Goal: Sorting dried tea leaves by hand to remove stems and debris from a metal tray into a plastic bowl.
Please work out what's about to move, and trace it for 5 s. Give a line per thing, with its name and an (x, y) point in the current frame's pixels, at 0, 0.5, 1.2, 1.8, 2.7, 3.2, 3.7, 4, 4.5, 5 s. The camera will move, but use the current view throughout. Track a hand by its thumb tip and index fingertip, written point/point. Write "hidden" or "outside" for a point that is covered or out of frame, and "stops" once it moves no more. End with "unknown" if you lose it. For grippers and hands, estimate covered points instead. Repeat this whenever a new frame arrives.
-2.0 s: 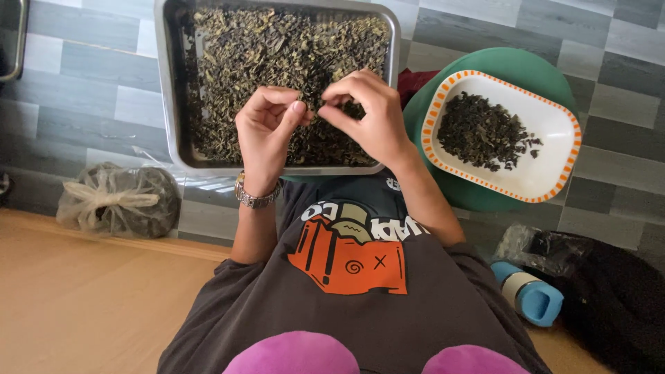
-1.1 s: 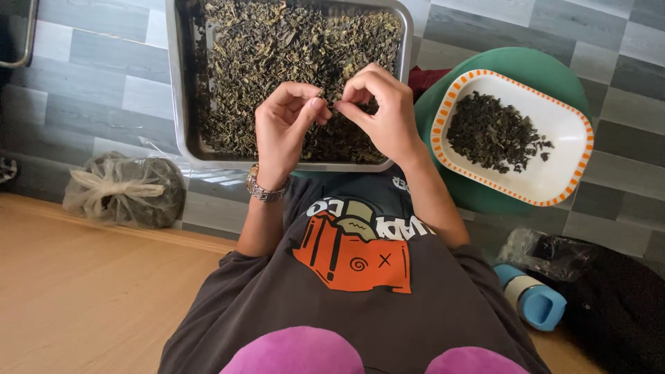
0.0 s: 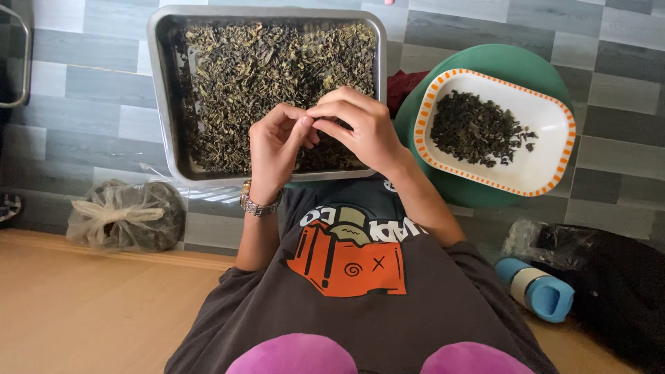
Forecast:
small dark dried tea leaf: hidden hidden hidden hidden hidden (314, 86) (303, 106) (297, 106) (287, 105) (328, 102)
left hand: (307, 118)/(312, 118) (309, 116)/(308, 120) (311, 129)/(298, 134) (305, 127)/(287, 125) (306, 127)/(288, 126) (303, 125)/(287, 121) (298, 111)/(295, 107) (291, 108)/(290, 109) (276, 104)/(277, 93) (284, 109)/(282, 101)
right hand: (311, 120)/(308, 113) (313, 117)/(310, 114) (503, 124)/(495, 125) (340, 116)/(335, 90) (320, 95)/(311, 76) (315, 95)/(310, 81) (301, 113)/(294, 102) (300, 112)/(289, 100) (311, 92)/(286, 94) (353, 71)/(319, 82)

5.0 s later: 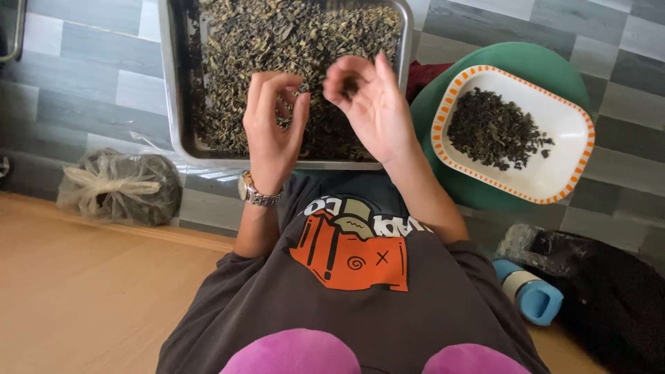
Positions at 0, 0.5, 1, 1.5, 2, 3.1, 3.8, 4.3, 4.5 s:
small dark dried tea leaf: (349, 87) (461, 102) (557, 115) (559, 120) hidden hidden hidden hidden hidden
left hand: (301, 91)/(300, 82) (311, 97)/(309, 93) (315, 98)/(313, 94) (315, 101)/(311, 93) (313, 101)/(310, 94) (332, 119)/(319, 115) (305, 108)/(287, 90) (307, 104)/(287, 85) (308, 105)/(288, 84)
right hand: (379, 57)/(341, 66) (582, 96)/(555, 123) (571, 113)/(597, 94) (589, 112)/(605, 88) (600, 112)/(618, 88) (342, 100)/(329, 92) (317, 102)/(324, 43) (319, 56)/(308, 35) (313, 61)/(301, 42)

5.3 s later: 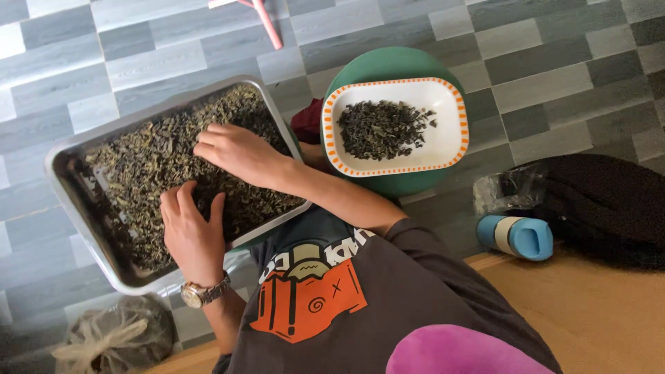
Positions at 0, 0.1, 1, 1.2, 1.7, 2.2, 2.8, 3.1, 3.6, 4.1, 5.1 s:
dried tea leaf with stem: hidden hidden (209, 159) (203, 162) (198, 184) (203, 184) (205, 182) (207, 182) (201, 183) (203, 183) hidden
left hand: (221, 192)/(193, 186) (221, 192)/(193, 186) (222, 195)/(194, 188) (206, 194)/(188, 186) (197, 190)/(190, 178) (198, 186)/(202, 184) (201, 187)/(203, 183) (202, 186)/(201, 182) (193, 190)/(193, 184) (198, 188)/(197, 182) (199, 192)/(196, 189)
right hand: (209, 152)/(202, 153) (215, 153)/(205, 154) (211, 162)/(210, 156) (201, 164)/(202, 158) (196, 182)/(198, 178) (203, 186)/(194, 182) (207, 178)/(198, 180) (209, 179)/(203, 181) (203, 176)/(203, 177) (207, 178)/(205, 177) (241, 165)/(238, 165)

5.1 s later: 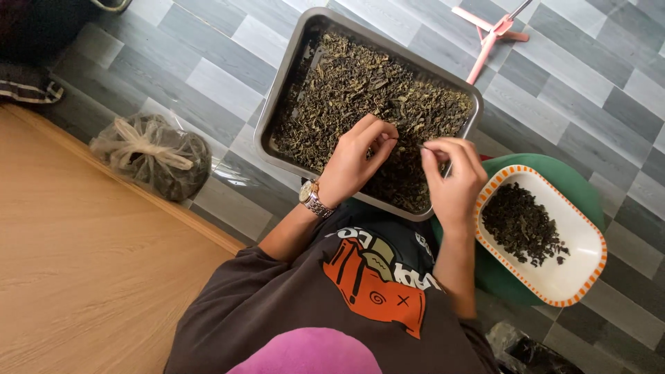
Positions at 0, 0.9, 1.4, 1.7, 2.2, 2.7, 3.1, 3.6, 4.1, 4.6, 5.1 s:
left hand: (394, 137)/(395, 134) (394, 142)/(397, 139) (400, 151)/(408, 147) (402, 155)/(405, 146) (349, 153)/(368, 154) (404, 149)/(432, 108) (385, 130)/(409, 127) (371, 91)/(408, 94) (363, 90)/(391, 79) (377, 86)/(399, 85) (393, 104)/(408, 97)
right hand: (428, 147)/(428, 145) (536, 208)/(534, 203) (408, 148)/(410, 152) (409, 151)/(412, 153) (526, 215)/(527, 222) (526, 221)/(530, 220) (524, 216)/(526, 217) (520, 217)/(520, 218) (516, 216)/(516, 217) stops

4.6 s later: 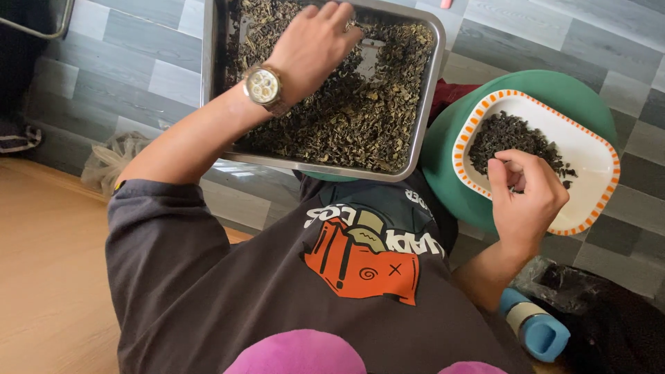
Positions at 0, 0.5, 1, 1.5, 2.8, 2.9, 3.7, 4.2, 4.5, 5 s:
left hand: (323, 47)/(347, 39) (348, 62)/(364, 49) (347, 69)/(366, 55) (334, 64)/(365, 56) (368, 113)/(362, 101) (368, 112)/(360, 100) (355, 110)/(355, 107) (355, 112)/(359, 107) (358, 111)/(364, 103) (358, 112)/(365, 105)
right hand: (499, 159)/(501, 159) (498, 158)/(499, 159) (494, 158)/(495, 159) (488, 157)/(488, 158) (378, 104)/(370, 97) (377, 99)/(368, 94) (371, 105)/(366, 100) (366, 109)/(364, 104) (367, 111)/(365, 102) (365, 114)/(366, 109)

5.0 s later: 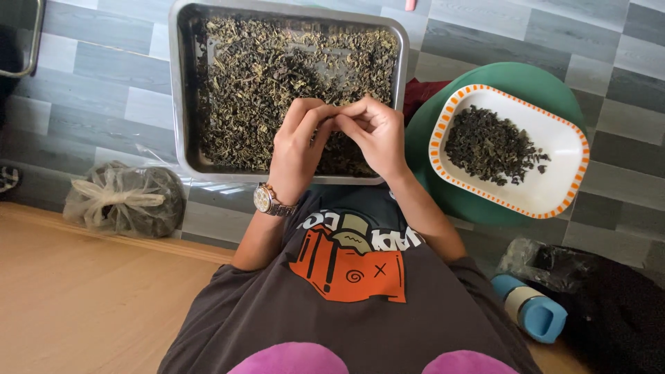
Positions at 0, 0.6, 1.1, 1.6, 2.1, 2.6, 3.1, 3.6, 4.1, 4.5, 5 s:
left hand: (330, 117)/(336, 109) (329, 117)/(333, 114) (327, 120)/(331, 119) (348, 130)/(359, 130) (341, 131)/(347, 127) (320, 120)/(316, 120) (341, 123)/(345, 122) (362, 141)/(371, 138) (346, 154)/(331, 152) (308, 152)/(288, 130) (288, 135)/(275, 124)
right hand: (338, 118)/(338, 112) (341, 115)/(335, 108) (339, 118)/(324, 100) (361, 97)/(326, 102) (372, 87)/(351, 98) (391, 72)/(330, 76) (355, 94)/(318, 99) (372, 95)/(353, 110) (509, 113)/(483, 142) (520, 130)/(506, 126) (443, 128)/(452, 127)

